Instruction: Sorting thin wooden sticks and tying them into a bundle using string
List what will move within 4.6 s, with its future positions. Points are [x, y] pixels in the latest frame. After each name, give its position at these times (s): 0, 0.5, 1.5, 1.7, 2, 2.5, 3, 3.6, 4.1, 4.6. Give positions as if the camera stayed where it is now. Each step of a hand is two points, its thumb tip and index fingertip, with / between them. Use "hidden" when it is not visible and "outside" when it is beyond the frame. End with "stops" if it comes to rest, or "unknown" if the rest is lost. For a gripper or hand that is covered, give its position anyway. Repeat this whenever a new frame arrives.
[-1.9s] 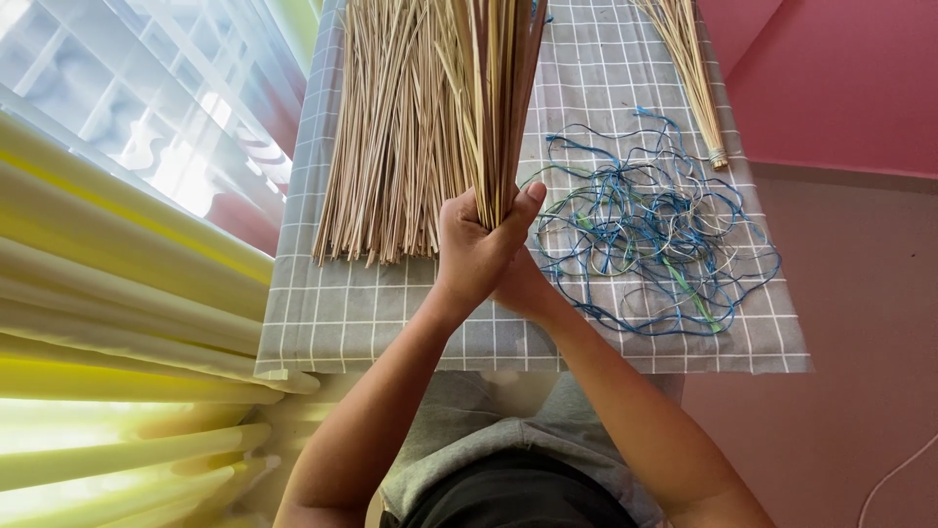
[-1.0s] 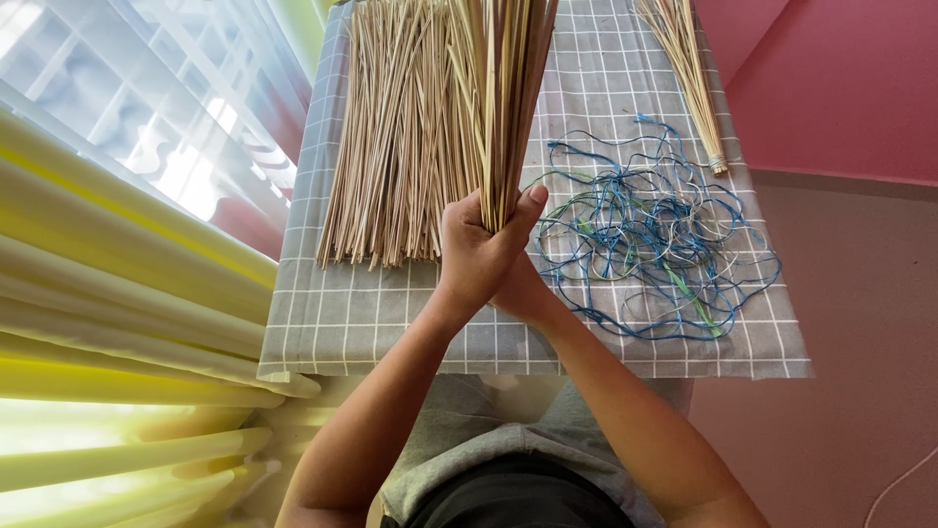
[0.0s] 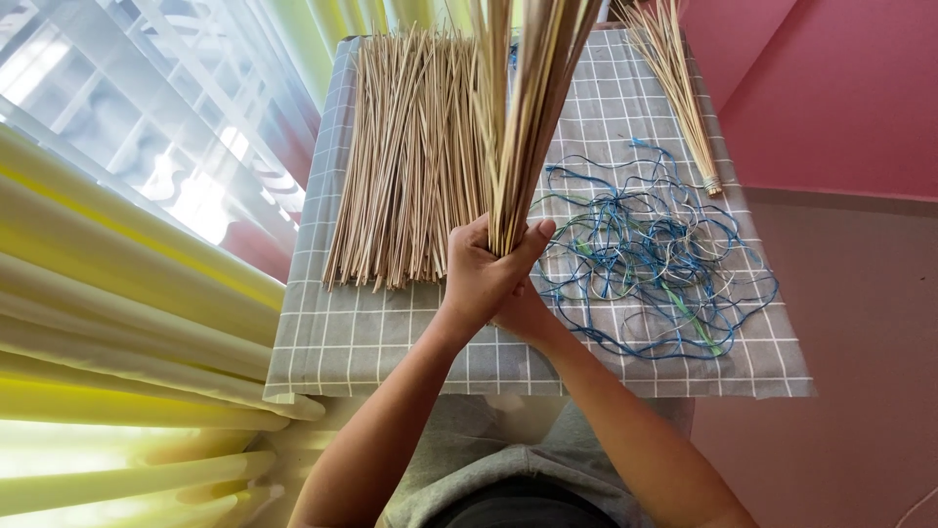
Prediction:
bundle of thin wooden sticks: [525, 117] [533, 134] [488, 152] [497, 156] [524, 158] [345, 145] [362, 163] [330, 274] [335, 273] [323, 293]
left hand: [556, 223]/[523, 263] [554, 222]/[522, 268] [540, 217]/[513, 265] [544, 225]/[517, 272] [556, 238]/[521, 279] [427, 161]/[433, 222] [522, 286]/[589, 270] [505, 293]/[516, 278] [495, 297]/[486, 304] [510, 313]/[500, 308]
right hand: [453, 296]/[462, 292] [451, 296]/[461, 293] [442, 294]/[457, 294] [445, 298]/[460, 298] [443, 298]/[460, 299] [472, 299]/[495, 322] [539, 310]/[530, 309] [512, 334]/[534, 336] [535, 325]/[543, 328] [533, 322]/[533, 322]

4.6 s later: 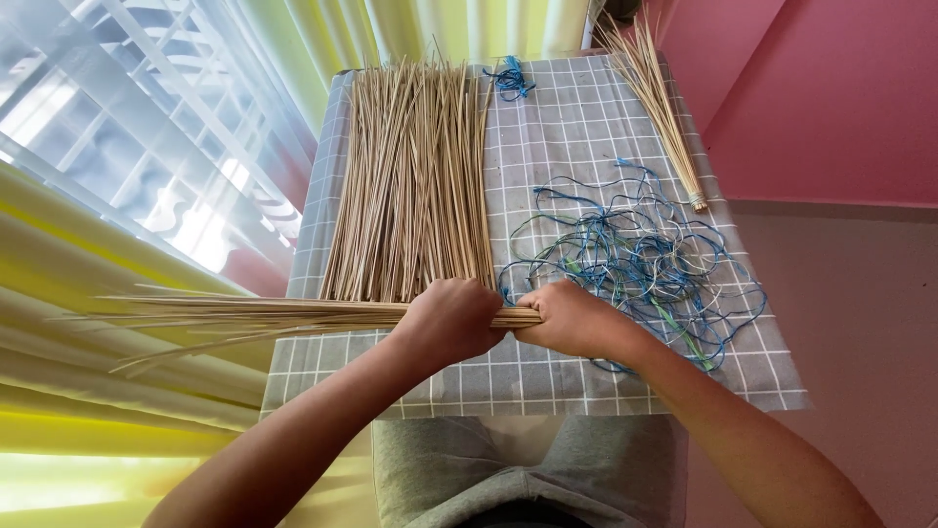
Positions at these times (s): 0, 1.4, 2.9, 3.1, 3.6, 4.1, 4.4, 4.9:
bundle of thin wooden sticks: [311, 315] [317, 360] [335, 346] [341, 338] [319, 333] [308, 313] [309, 289] [324, 305]
left hand: [494, 330]/[485, 325] [485, 288]/[479, 282] [494, 312]/[487, 315] [502, 321]/[497, 314] [488, 324]/[478, 323] [482, 327]/[475, 330] [494, 311]/[500, 302] [493, 315]/[494, 317]
right hand: [516, 338]/[518, 338] [508, 287]/[510, 276] [605, 239]/[565, 235] [562, 233]/[518, 239] [511, 317]/[515, 293] [523, 341]/[540, 344] [524, 348]/[546, 350] [515, 348]/[524, 352]

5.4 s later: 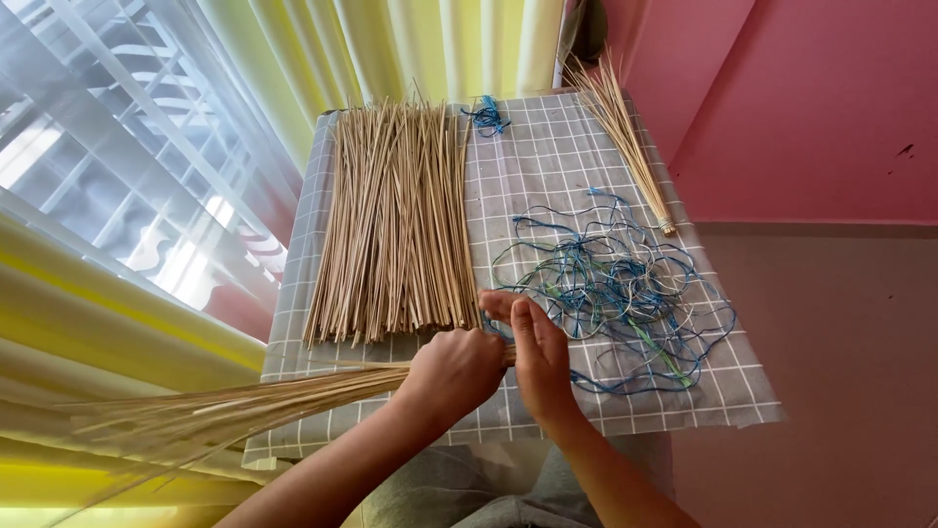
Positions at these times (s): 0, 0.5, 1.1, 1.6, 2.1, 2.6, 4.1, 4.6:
bundle of thin wooden sticks: [308, 393] [294, 405] [292, 411] [291, 415] [292, 418] [292, 418] [285, 397] [274, 397]
piece of white string: hidden hidden hidden [615, 207] [611, 170] [579, 241] [492, 310] [500, 356]
left hand: [491, 358]/[480, 373] [467, 383]/[457, 389] [459, 384]/[451, 394] [459, 384]/[452, 395] [456, 385]/[452, 395] [463, 390]/[454, 391] [466, 367]/[457, 362] [464, 379]/[459, 367]
right hand: [522, 304]/[485, 301] [554, 279]/[533, 286] [604, 210]/[612, 209] [606, 180]/[609, 175] [602, 117]/[601, 110] [585, 241]/[590, 244] [520, 296]/[502, 287] [509, 337]/[502, 342]

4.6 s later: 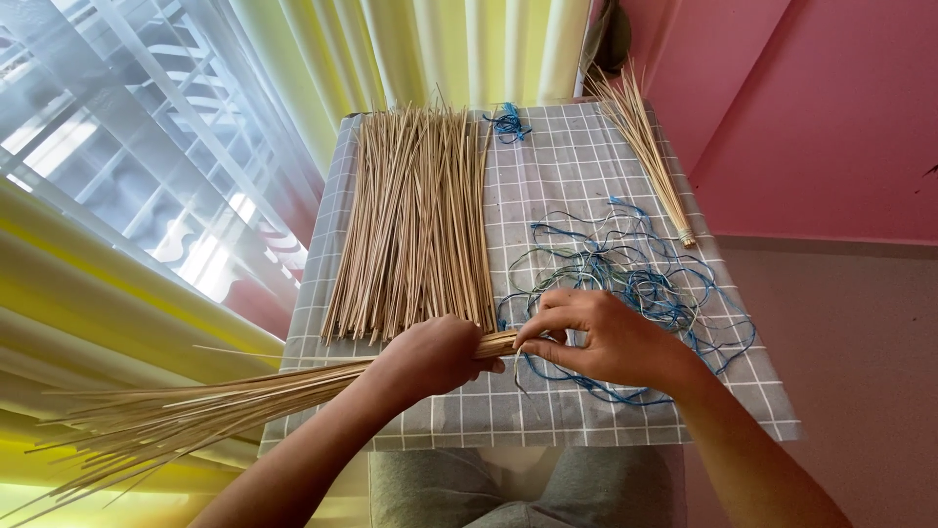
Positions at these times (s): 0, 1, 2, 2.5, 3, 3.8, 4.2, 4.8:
bundle of thin wooden sticks: [293, 392] [305, 391] [308, 413] [305, 418] [298, 423] [302, 426] [293, 407] [278, 399]
piece of white string: [517, 361] [508, 353] [537, 300] [536, 287] [534, 277] [576, 244] [520, 318] [513, 379]
left hand: [479, 382]/[474, 370] [516, 387]/[483, 399] [494, 344]/[464, 362] [503, 347]/[467, 366] [483, 367]/[459, 375] [492, 368]/[462, 381] [510, 378]/[462, 374] [496, 435]/[460, 404]
right hand: [527, 342]/[520, 347] [515, 333]/[504, 327] [553, 302]/[549, 293] [522, 349]/[523, 305] [537, 281]/[527, 271] [574, 223]/[578, 173] [530, 314]/[503, 299] [516, 362]/[508, 376]

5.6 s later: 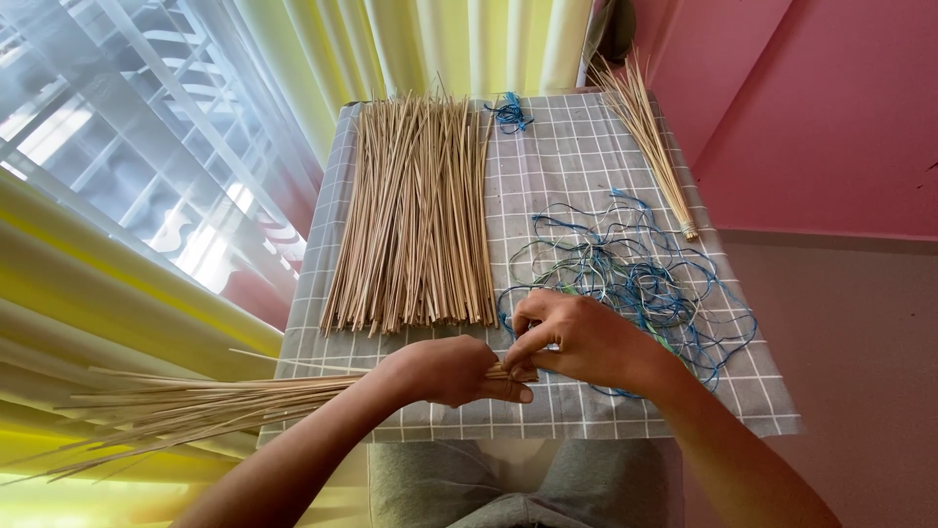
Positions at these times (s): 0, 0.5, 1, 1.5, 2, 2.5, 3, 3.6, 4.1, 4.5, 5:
bundle of thin wooden sticks: [293, 397] [299, 396] [305, 392] [287, 383] [301, 385] [318, 381] [326, 375] [329, 387] [294, 354] [285, 357] [323, 370]
piece of white string: [504, 370] [504, 350] [521, 364] [503, 335] [507, 329] [522, 326] [541, 345] [539, 337] [528, 332] [494, 286] [518, 307]
left hand: [478, 403]/[478, 393] [488, 377]/[482, 379] [518, 388]/[497, 387] [489, 353]/[471, 349] [496, 340]/[477, 349] [511, 351]/[496, 352] [529, 371]/[512, 360] [532, 365]/[510, 359] [513, 354]/[499, 345] [483, 305]/[472, 295] [512, 337]/[495, 328]
right hand: [521, 357]/[512, 371] [511, 351]/[509, 354] [522, 348]/[520, 348] [526, 360]/[520, 355] [523, 367]/[515, 351] [534, 330]/[528, 330] [535, 324]/[529, 321] [536, 305]/[527, 306] [528, 301]/[524, 298] [524, 335]/[519, 328] [531, 309]/[525, 303]

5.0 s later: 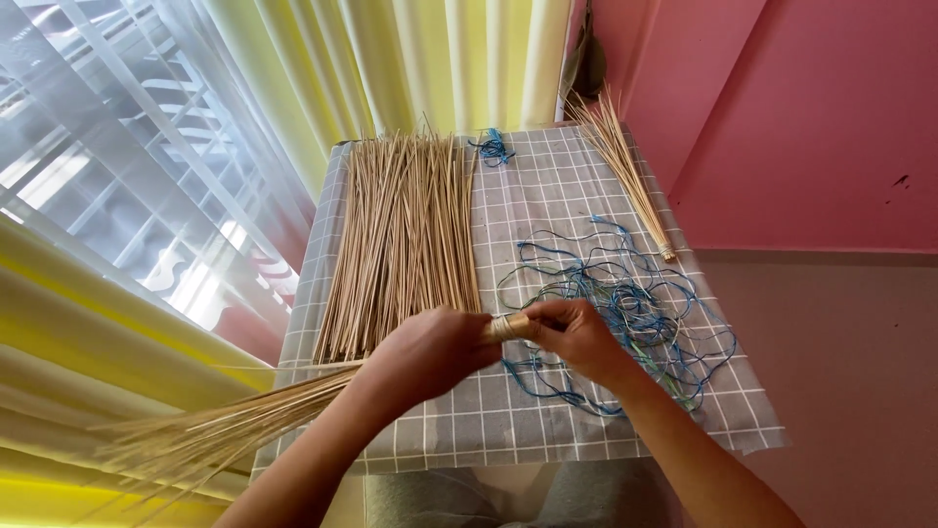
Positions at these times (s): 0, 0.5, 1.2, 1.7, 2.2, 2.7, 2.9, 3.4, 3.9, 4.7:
bundle of thin wooden sticks: [315, 396] [294, 414] [301, 415] [272, 402] [313, 405] [291, 409] [332, 420] [302, 412] [301, 429] [295, 423]
piece of white string: [503, 327] [519, 365] [525, 377] [481, 328] [504, 329] [514, 366] [536, 368] [525, 376] [512, 346] [513, 331]
left hand: [497, 356]/[482, 349] [507, 391]/[490, 378] [509, 398]/[492, 395] [470, 339]/[448, 335] [499, 346]/[479, 357] [499, 371]/[471, 384] [524, 392]/[505, 386] [511, 386]/[487, 390] [507, 367]/[486, 366] [506, 350]/[485, 346]
right hand: [515, 329]/[510, 323] [515, 319]/[510, 320] [521, 324]/[513, 309] [527, 385]/[520, 369] [519, 342]/[511, 332] [538, 345]/[523, 331] [521, 334]/[518, 332] [542, 369]/[530, 346] [527, 376]/[527, 356] [527, 363]/[528, 352]

